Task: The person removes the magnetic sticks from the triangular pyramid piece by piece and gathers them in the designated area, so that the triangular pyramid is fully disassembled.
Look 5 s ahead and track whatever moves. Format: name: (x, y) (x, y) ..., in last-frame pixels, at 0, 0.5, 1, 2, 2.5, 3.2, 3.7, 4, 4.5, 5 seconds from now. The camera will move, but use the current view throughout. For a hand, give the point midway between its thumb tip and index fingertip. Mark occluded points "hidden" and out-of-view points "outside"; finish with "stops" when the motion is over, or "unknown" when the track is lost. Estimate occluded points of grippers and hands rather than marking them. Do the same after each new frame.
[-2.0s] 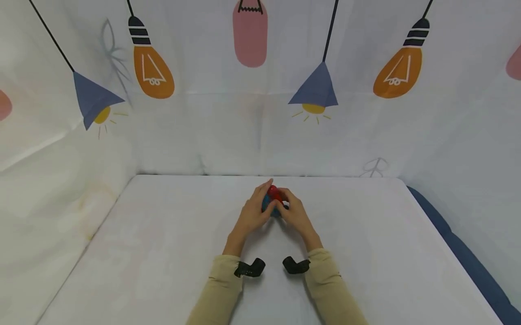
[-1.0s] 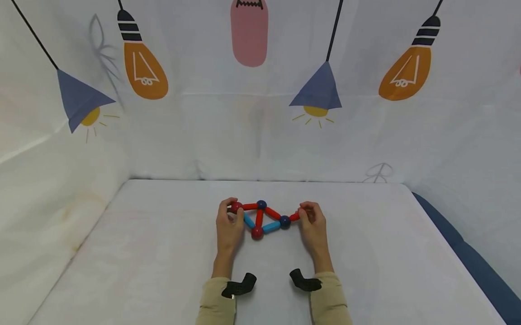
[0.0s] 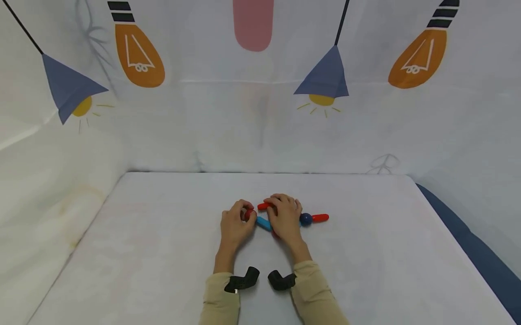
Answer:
red magnetic ball: (248, 213) (249, 213) (251, 211) (244, 190) (251, 198) stops
light blue magnetic stick: (263, 223) (263, 223) (262, 222) (264, 227) (266, 226) (261, 225) (257, 226) (247, 218) (234, 216) (233, 214)
red magnetic stick: (265, 206) (265, 207) (266, 206) (266, 206) (266, 206) (265, 205) (265, 205) (266, 205) (270, 208) (275, 208)
red magnetic stick: hidden hidden (293, 210) (293, 210) (293, 210) (290, 208) (289, 208) (290, 207) (294, 210) (300, 217)
red magnetic stick: (320, 218) (320, 218) (320, 218) (320, 218) (320, 218) (319, 218) (319, 217) (320, 217) (324, 221) (333, 232)
left hand: (253, 213) (254, 211) (253, 209) (245, 190) (257, 216) (263, 227) (257, 228) (245, 219) (229, 214) (230, 207)
right hand: (266, 206) (264, 213) (261, 222) (276, 232) (274, 234) (273, 233) (273, 232) (274, 232) (279, 235) (290, 215)

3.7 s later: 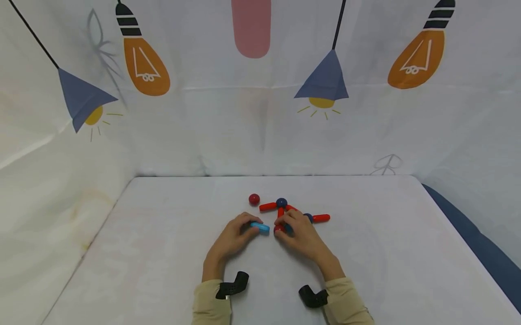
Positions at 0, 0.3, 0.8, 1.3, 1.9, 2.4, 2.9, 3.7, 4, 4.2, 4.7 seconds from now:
red magnetic ball: (278, 231) (279, 231) (283, 234) (284, 236) (286, 245) (286, 251) (286, 251) (286, 251) (286, 250) (286, 250) (291, 249)
dark blue magnetic ball: (282, 203) (282, 204) (286, 206) (292, 208) (288, 214) (284, 219) (285, 219) (284, 219) (285, 218) (285, 218) (279, 218)
light blue magnetic stick: (260, 227) (250, 219) (237, 217) stops
light blue magnetic stick: (289, 228) (290, 228) (294, 231) (296, 236) (297, 242) stops
red magnetic stick: (268, 207) (269, 206) (272, 209) (278, 209) (274, 218) (271, 222) (261, 223) (236, 222) stops
red magnetic stick: (281, 214) (282, 215) (285, 217) (288, 222) (287, 229) (285, 234) stops
red magnetic stick: (291, 209) (292, 208) (296, 211) (302, 218) (300, 220) (298, 223) (298, 223) (298, 223) (298, 224) (299, 225) (290, 220)
red magnetic stick: (322, 218) (322, 218) (327, 222) (336, 232) (334, 232) (332, 232) (332, 231) (332, 231) (332, 230) (333, 231) (325, 217)
left hand: (260, 229) (249, 220) (234, 216) (234, 209) (276, 219) (278, 223) (267, 226) (239, 225) (240, 222) (238, 220) (262, 213)
right hand: (276, 232) (277, 233) (282, 236) (293, 216) (292, 219) (290, 222) (291, 222) (291, 222) (292, 224) (294, 225) (289, 222)

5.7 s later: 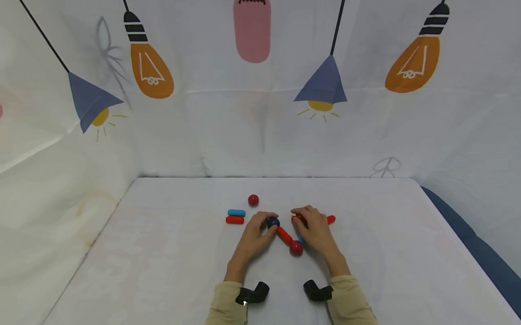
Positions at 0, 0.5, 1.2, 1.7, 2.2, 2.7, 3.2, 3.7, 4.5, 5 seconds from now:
red magnetic ball: (296, 247) hidden hidden hidden hidden (298, 241) (292, 236) stops
dark blue magnetic ball: (273, 223) (273, 223) (276, 205) (272, 197) (269, 199) (263, 205) stops
dark blue magnetic ball: hidden (316, 227) (319, 222) (319, 222) (320, 221) (320, 221) (326, 232) (320, 233) hidden hidden
light blue magnetic stick: (300, 239) hidden hidden (314, 227) (314, 226) hidden hidden hidden (300, 237) (301, 236)
red magnetic stick: (284, 236) (281, 231) (285, 230) (285, 237) (284, 234) (286, 236) (278, 239) (272, 242) (237, 228) (237, 225)
red magnetic stick: (296, 218) (302, 221) (305, 217) (305, 218) (305, 217) (305, 217) (315, 221) (307, 222) (306, 218) (307, 218)
red magnetic stick: (331, 219) (329, 223) (332, 217) (332, 217) (332, 217) (333, 219) (341, 240) (334, 239) (342, 241) (342, 241)
left hand: (277, 224) (277, 223) (277, 206) (272, 198) (270, 201) (287, 238) (283, 242) (274, 245) (238, 231) (238, 225)
right hand: (294, 219) (282, 235) (285, 235) (284, 240) (284, 236) (292, 244) (290, 241) (284, 244) (296, 243) (297, 242)

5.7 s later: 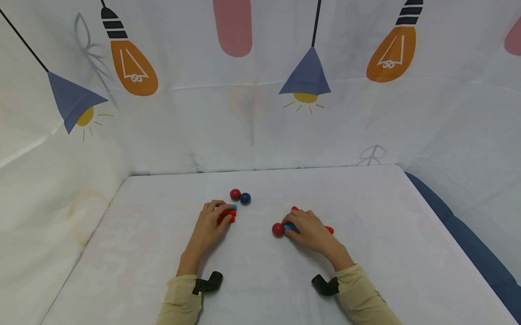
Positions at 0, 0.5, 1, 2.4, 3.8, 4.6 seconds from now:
red magnetic ball: (278, 229) (276, 229) (271, 229) (255, 200) stops
light blue magnetic stick: (289, 227) (287, 226) (283, 231) (280, 238) hidden hidden
red magnetic stick: (295, 209) (294, 209) (293, 212) (285, 220) (275, 233) (253, 232)
red magnetic stick: (329, 229) (329, 234) (326, 234) hidden (276, 221) (273, 221)
left hand: (231, 214) (273, 233) (276, 232) (279, 215) (276, 237) (255, 236)
right hand: (286, 233) (283, 232) (281, 236) (280, 244) (284, 233) (281, 229)

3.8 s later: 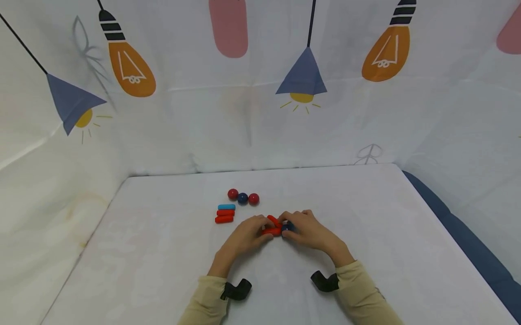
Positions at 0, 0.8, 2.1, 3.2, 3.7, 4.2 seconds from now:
dark blue magnetic ball: (287, 228) (285, 223) (284, 226) (276, 233) stops
red magnetic stick: (273, 232) (251, 231) (223, 225) stops
red magnetic stick: (274, 220) (271, 220) (270, 222) (264, 233) (262, 239) (239, 228)
left hand: (274, 236) (253, 235) (221, 228) (266, 237) (264, 243) (241, 233)
right hand: (282, 232) (279, 228) (279, 229) (271, 237) stops

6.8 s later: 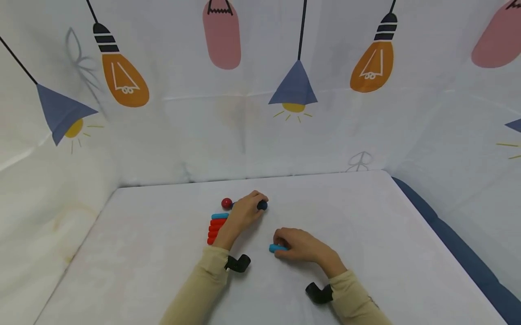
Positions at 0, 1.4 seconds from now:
light blue magnetic stick: (278, 248) (251, 242)
left hand: (265, 207) (248, 246)

